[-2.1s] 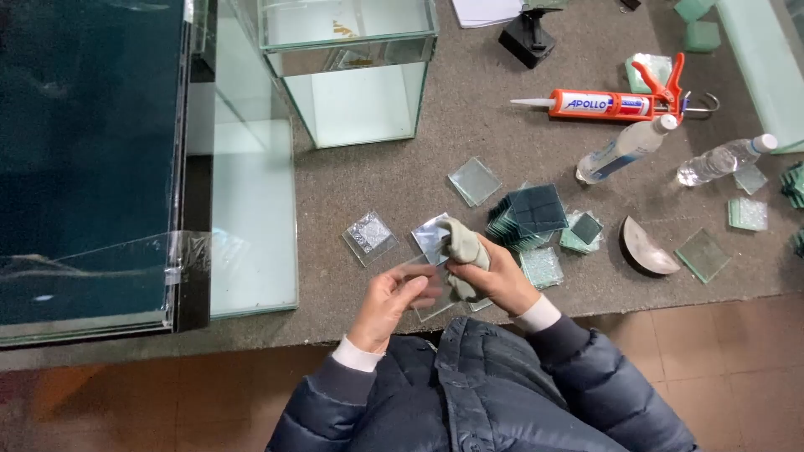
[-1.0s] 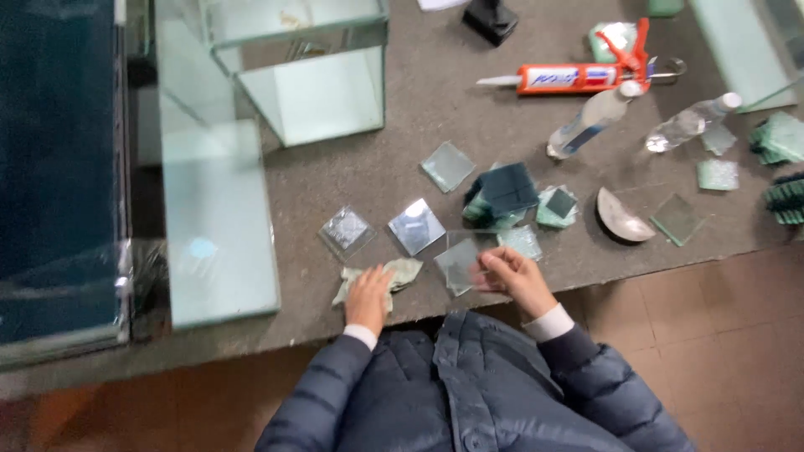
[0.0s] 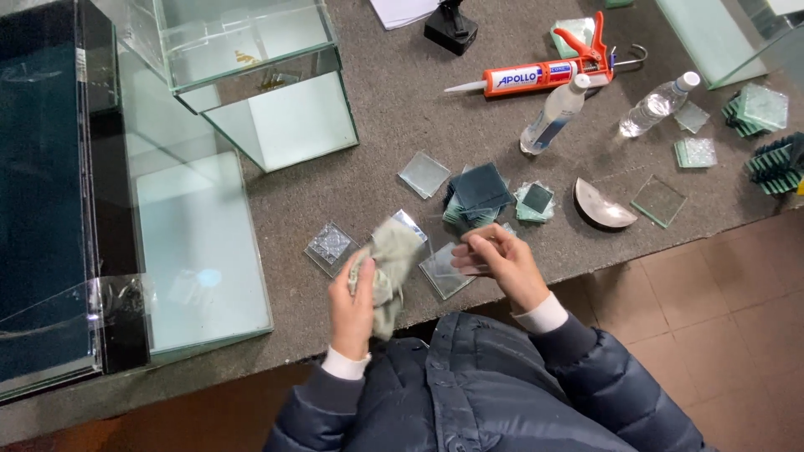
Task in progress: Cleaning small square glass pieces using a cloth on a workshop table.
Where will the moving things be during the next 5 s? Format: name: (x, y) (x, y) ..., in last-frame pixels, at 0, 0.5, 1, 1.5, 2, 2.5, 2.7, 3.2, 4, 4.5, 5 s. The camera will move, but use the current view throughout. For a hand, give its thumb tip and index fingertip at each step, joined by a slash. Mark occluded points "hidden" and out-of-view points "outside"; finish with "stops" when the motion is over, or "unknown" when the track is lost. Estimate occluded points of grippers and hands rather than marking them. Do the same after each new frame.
pale green cloth: (389, 266) (393, 271) (428, 259) (430, 268) (391, 284) (400, 283) (389, 299) (354, 311) (333, 314) (332, 315) (326, 326)
clear square glass piece: (450, 245) (463, 220) (447, 219) (438, 226) (443, 263) (433, 279) (437, 258) (416, 241) (427, 173) (419, 172) (362, 193)
small stack of clear glass squares: (423, 175) (423, 175) (423, 175) (423, 175) (423, 175) (423, 175) (423, 175) (423, 175) (423, 175) (418, 174) (360, 195)
left hand: (377, 261)/(380, 253) (387, 283)/(392, 261) (394, 261)/(410, 224) (426, 262)/(418, 259) (382, 262)/(375, 256) (411, 272)/(405, 257) (383, 277)/(384, 267) (350, 290)/(358, 281) (319, 296)/(337, 288) (318, 297)/(335, 290) (315, 307)/(331, 299)
right hand: (471, 238)/(460, 237) (488, 223)/(465, 217) (461, 223)/(454, 210) (437, 245)/(430, 232) (447, 272)/(438, 260) (436, 283)/(427, 274) (457, 264)/(447, 255) (429, 239)/(420, 227) (433, 167)/(439, 152) (416, 197)/(436, 149) (364, 218)/(373, 165)

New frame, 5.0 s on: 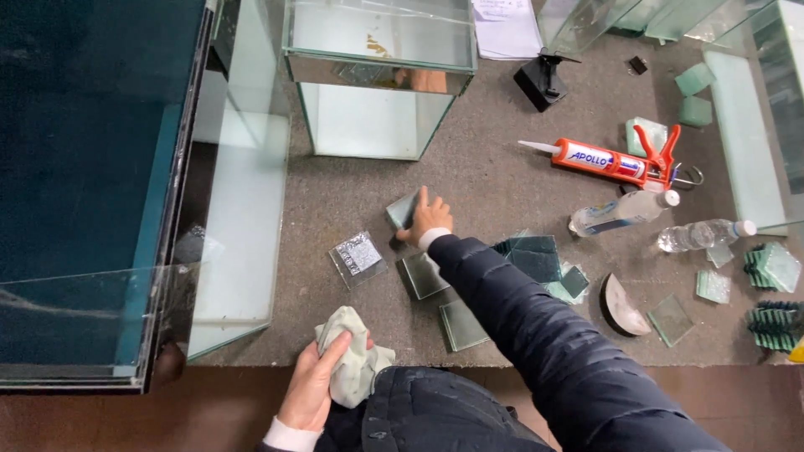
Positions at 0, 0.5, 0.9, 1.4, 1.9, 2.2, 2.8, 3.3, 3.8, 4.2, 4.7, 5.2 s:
pale green cloth: (352, 358) (340, 362) (339, 366) (345, 359) (356, 358) (365, 346) (430, 323) (417, 329) (441, 321) (419, 307) (411, 320) (404, 306)
clear square glass piece: (425, 274) (425, 274) (425, 274) (424, 264) (427, 266) (435, 284) (451, 350) (421, 370) (430, 357) (438, 346) (422, 360) (424, 355)
left hand: (347, 335)/(360, 327) (335, 341)/(348, 333) (333, 345)/(348, 338) (335, 336)/(353, 330) (349, 334)/(362, 325) (357, 325)/(363, 303) (435, 335)/(467, 320) (416, 328)/(426, 303) (430, 342)/(459, 303) (433, 330)/(419, 295) (422, 344)/(413, 322) (420, 338)/(403, 305)
right hand: (396, 236)/(425, 187) (395, 239)/(421, 198) (388, 238)/(420, 196) (411, 286)/(446, 245) (419, 287)/(447, 247) (448, 293)/(434, 267) (480, 349)/(439, 323) (435, 368)/(412, 346) (444, 330)/(438, 307) (449, 346)/(444, 316) (457, 343)/(453, 332) (453, 345)/(448, 331)

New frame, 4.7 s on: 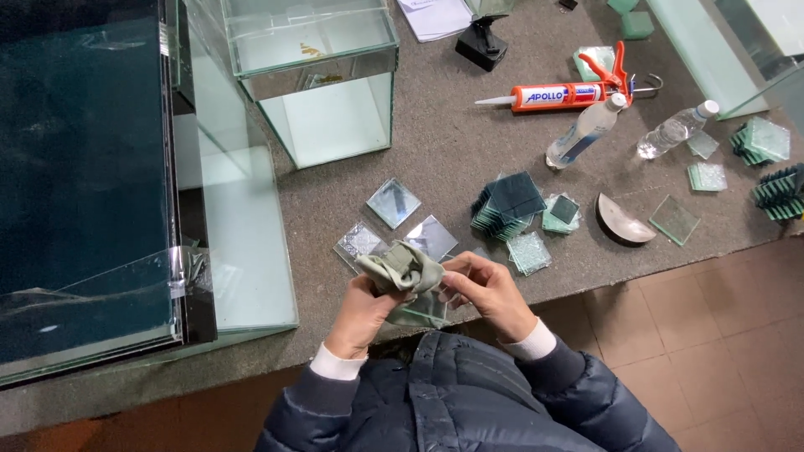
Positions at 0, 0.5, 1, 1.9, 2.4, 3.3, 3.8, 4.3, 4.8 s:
pale green cloth: (403, 272) (392, 261) (392, 272) (431, 248) (486, 244) (474, 253) (456, 249) (448, 249) (438, 251)
clear square glass piece: (420, 301) (420, 298) (430, 293) (507, 263) (570, 251) (551, 267) (527, 267) (517, 258) (496, 262)
left hand: (416, 288)/(407, 276) (411, 282)/(394, 263) (411, 283)/(409, 265) (463, 253)/(443, 228) (468, 230)/(481, 220) (501, 247)/(473, 225) (494, 251)/(462, 225) (491, 260)/(456, 228) (478, 248)/(451, 237)
right hand: (443, 276)/(439, 269) (441, 279)/(436, 271) (447, 269)/(445, 269) (495, 243)/(494, 248) (556, 223)/(552, 228) (547, 244)/(539, 246) (524, 239)/(517, 238) (526, 232)/(518, 226) (509, 234)/(503, 230)

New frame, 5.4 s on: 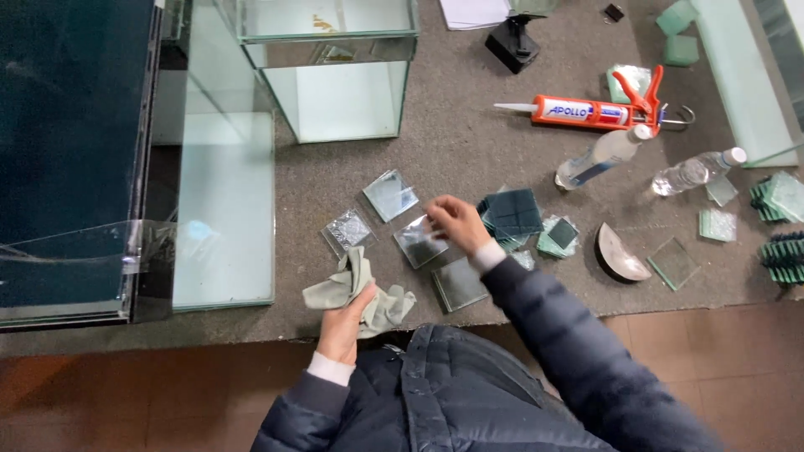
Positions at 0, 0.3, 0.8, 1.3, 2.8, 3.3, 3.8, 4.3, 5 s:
pale green cloth: (357, 295) (342, 306) (340, 292) (338, 292) (352, 310) (345, 300) (361, 266) (372, 262) (367, 282)
clear square glass piece: (418, 216) (396, 203) (393, 196) stops
clear square glass piece: (420, 242) (420, 242) (420, 242) (414, 238) (416, 237) (414, 244) (410, 265) (408, 268) (394, 291)
left hand: (384, 286)/(363, 273) (348, 296)/(342, 280) (350, 283)/(347, 270) (348, 279)/(338, 271) (334, 272)/(349, 289) (335, 286)/(338, 268) (401, 287)/(415, 259) (386, 287)/(396, 271) (380, 274)/(376, 263)
right hand: (427, 208)/(426, 207) (406, 185)/(405, 191) (412, 194)/(415, 183) (416, 252)/(429, 229) (416, 254)/(439, 222) (415, 243)/(423, 242) (419, 271)/(410, 270) (422, 270)/(410, 270) (407, 290)/(398, 291)

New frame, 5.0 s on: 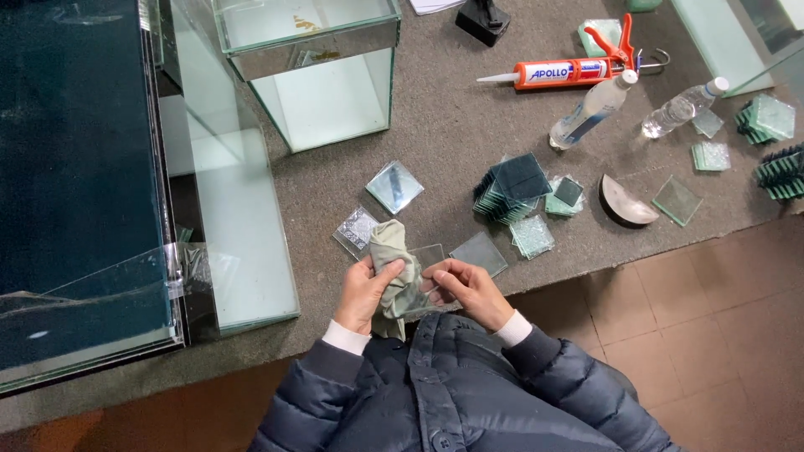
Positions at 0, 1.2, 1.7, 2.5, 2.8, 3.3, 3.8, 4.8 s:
pale green cloth: (392, 274) (390, 273) (402, 272) (401, 265) (403, 275) (398, 273) (400, 267) (448, 258)
clear square glass piece: (421, 276) (420, 276) (432, 279) (429, 268) (428, 271) (422, 283) (432, 285) (478, 268)
left hand: (404, 263)/(397, 253) (401, 267)/(395, 260) (414, 271)/(407, 260) (411, 261)/(404, 251) (413, 271)/(407, 261) (411, 273)/(402, 260) (410, 261)/(403, 251) (458, 242)/(449, 246)
right hand: (436, 272)/(425, 275) (432, 260)/(431, 257) (445, 250)/(445, 240) (441, 253)/(440, 252) (442, 251)/(440, 243) (427, 267)/(427, 262) (440, 260)/(438, 260) (482, 234)/(478, 236)

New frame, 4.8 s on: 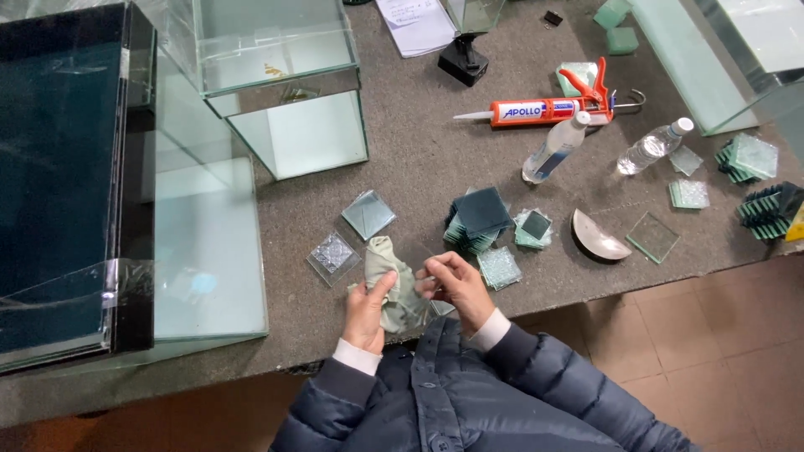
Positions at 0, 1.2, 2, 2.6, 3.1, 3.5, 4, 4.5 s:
pale green cloth: (393, 284) (367, 304) (347, 305) (361, 299) (358, 310) (381, 306) (413, 296) (444, 280)
clear square glass piece: (420, 295) (403, 240) (366, 213) stops
clear square glass piece: (435, 283) (435, 283) (435, 283) (420, 282) (423, 285) (440, 285) (485, 285) (512, 275)
left hand: (402, 269)/(397, 273) (365, 286)/(361, 289) (334, 296)/(339, 292) (357, 284)/(354, 282) (353, 296)/(349, 295) (383, 293)/(377, 291) (442, 283)/(431, 276) (455, 280)/(447, 268)
right hand: (429, 262)/(427, 264) (407, 221)/(407, 226) (372, 200)/(382, 192) (452, 319)/(428, 273) (444, 312)/(434, 268) (440, 311)/(430, 271) (440, 318)/(434, 264) (481, 286)/(479, 284)

